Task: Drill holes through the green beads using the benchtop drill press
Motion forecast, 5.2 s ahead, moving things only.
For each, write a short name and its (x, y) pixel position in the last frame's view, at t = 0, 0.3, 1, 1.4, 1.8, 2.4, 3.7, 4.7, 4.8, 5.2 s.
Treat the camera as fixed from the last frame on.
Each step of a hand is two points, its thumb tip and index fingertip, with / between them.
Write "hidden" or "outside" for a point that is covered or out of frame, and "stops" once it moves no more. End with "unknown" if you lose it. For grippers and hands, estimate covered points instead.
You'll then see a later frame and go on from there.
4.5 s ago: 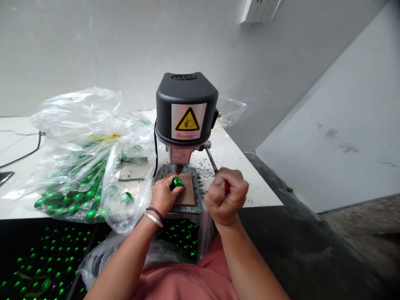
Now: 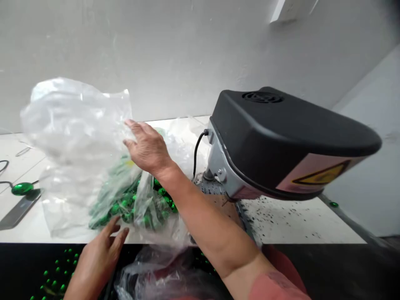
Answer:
drill press lever with red knob: hidden hidden (350, 130) (350, 130) (350, 130) (350, 130) (350, 130) (350, 130) (350, 130) (323, 148)
clear plastic bag of green beads: (112, 173) (122, 175) (116, 173) (118, 177) (125, 182) stops
shiny green bead: hidden hidden hidden hidden hidden (175, 187) (217, 211) stops
left hand: (127, 227)/(122, 216) (158, 195)/(127, 171) unknown
right hand: (129, 142)/(129, 127) (165, 205)/(167, 194) (160, 160)/(166, 156) (169, 199)/(166, 186) (209, 248)/(197, 240) (222, 270)/(210, 263) (270, 273)/(258, 263) outside/(385, 165) outside (332, 94)/(323, 125)

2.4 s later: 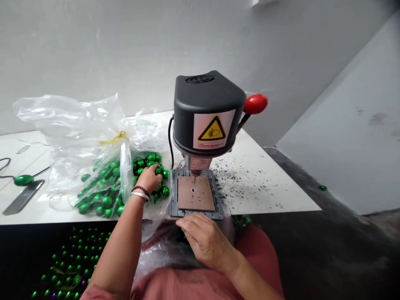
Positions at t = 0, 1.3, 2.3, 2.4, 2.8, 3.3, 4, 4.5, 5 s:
drill press lever with red knob: (255, 104) (255, 104) (255, 104) (255, 104) (244, 120) (273, 174) (259, 188) (271, 140) (274, 143)
shiny green bead: (158, 172) (192, 189) (194, 188) (195, 188) (193, 189) (193, 188) (194, 188) (191, 195) hidden
left hand: (159, 173)/(158, 165) (194, 191)/(192, 182) (197, 192)/(193, 188) (197, 193)/(193, 189) (197, 193)/(192, 188) (198, 193)/(193, 189) (198, 193)/(193, 190) (197, 201)/(192, 196) (179, 185)/(185, 193)
right hand: (186, 230)/(177, 225) (223, 229)/(214, 221) (307, 138)/(287, 130) (335, 100)/(298, 100) (240, 75)/(245, 102) (261, 161)/(258, 164) (245, 185)/(246, 183) (271, 124)/(257, 133) (275, 125)/(259, 132)

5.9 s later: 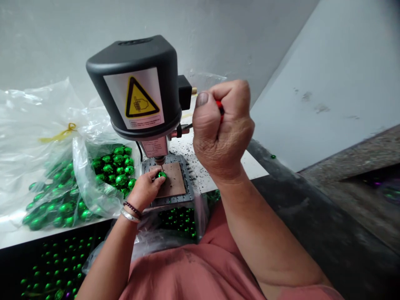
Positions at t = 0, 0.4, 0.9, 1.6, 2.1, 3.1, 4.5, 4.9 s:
drill press lever with red knob: (217, 110) (218, 111) (217, 139) (213, 167) (216, 112) (219, 121) (217, 132) (218, 133)
shiny green bead: hidden hidden hidden hidden hidden (130, 176) hidden (162, 175)
left hand: (164, 177)/(164, 170) (169, 179)/(165, 168) (170, 180)/(167, 170) (170, 180)/(166, 172) (166, 183)/(164, 179) (134, 181)/(130, 171) unknown
right hand: (208, 96)/(204, 107) (208, 99)/(203, 110) (199, 132)/(202, 136) (197, 162)/(199, 162) (202, 107)/(201, 117) (201, 112)/(201, 119) (201, 124)/(202, 125) (203, 126)/(204, 126)

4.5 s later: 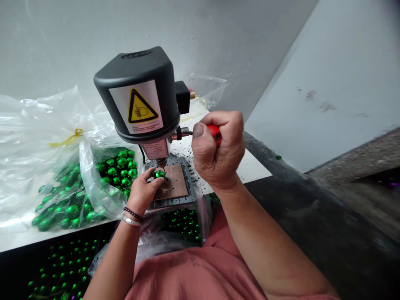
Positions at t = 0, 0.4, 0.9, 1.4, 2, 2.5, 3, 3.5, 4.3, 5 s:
drill press lever with red knob: (213, 134) (214, 135) (213, 150) (209, 165) (213, 143) (212, 124) (213, 128) (214, 132) (213, 146) (210, 166)
shiny green bead: hidden (165, 177) (167, 177) (167, 177) (166, 178) (170, 204) hidden hidden hidden hidden
shiny green bead: hidden hidden hidden hidden hidden hidden (157, 183) (159, 178) (166, 177) (167, 177)
right hand: (197, 128)/(199, 128) (199, 129)/(201, 129) (196, 143)/(202, 145) (198, 160)/(199, 158) (200, 138)/(200, 142) (197, 114)/(200, 125) (198, 120)/(200, 129) (201, 125)/(199, 129) (197, 141)/(199, 141) (197, 164)/(198, 161)

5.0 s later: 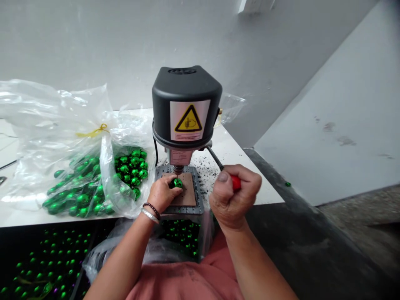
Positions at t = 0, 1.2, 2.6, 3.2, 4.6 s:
drill press lever with red knob: (234, 182) (250, 142) (249, 152) (249, 153) (249, 110)
shiny green bead: hidden hidden (153, 183) (142, 179) (170, 183)
left hand: (180, 189)/(177, 177) (151, 176)/(148, 167) (157, 185)/(156, 172) (140, 169)/(145, 172) (173, 187)/(170, 179)
right hand: (219, 177)/(222, 175) (233, 129)/(231, 135) (234, 140)/(231, 145) (236, 144)/(233, 148) (236, 96)/(239, 113)

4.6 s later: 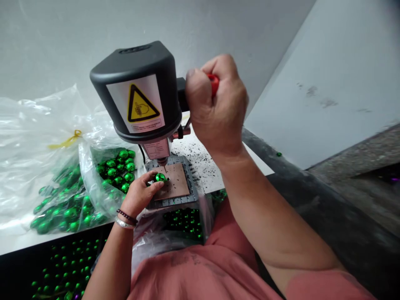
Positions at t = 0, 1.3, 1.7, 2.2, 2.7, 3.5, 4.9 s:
drill press lever with red knob: (211, 84) (215, 150) (207, 173) (211, 97) (214, 99) (215, 103) (214, 166)
shiny green bead: (160, 178) (167, 177) (168, 177) (167, 184) hidden hidden hidden
shiny green bead: hidden hidden hidden hidden (154, 182) (165, 175) (168, 176)
left hand: (163, 181)/(160, 174) (171, 182)/(169, 175) (170, 182)/(169, 174) (170, 192)/(168, 179) (154, 179)/(157, 172) (167, 179)/(164, 169) (171, 182)/(170, 172)
right hand: (193, 70)/(203, 90) (201, 145)/(205, 149) (198, 168)/(199, 169) (196, 85)/(199, 102) (195, 85)/(199, 99) (199, 88)/(201, 104) (201, 161)/(202, 159)

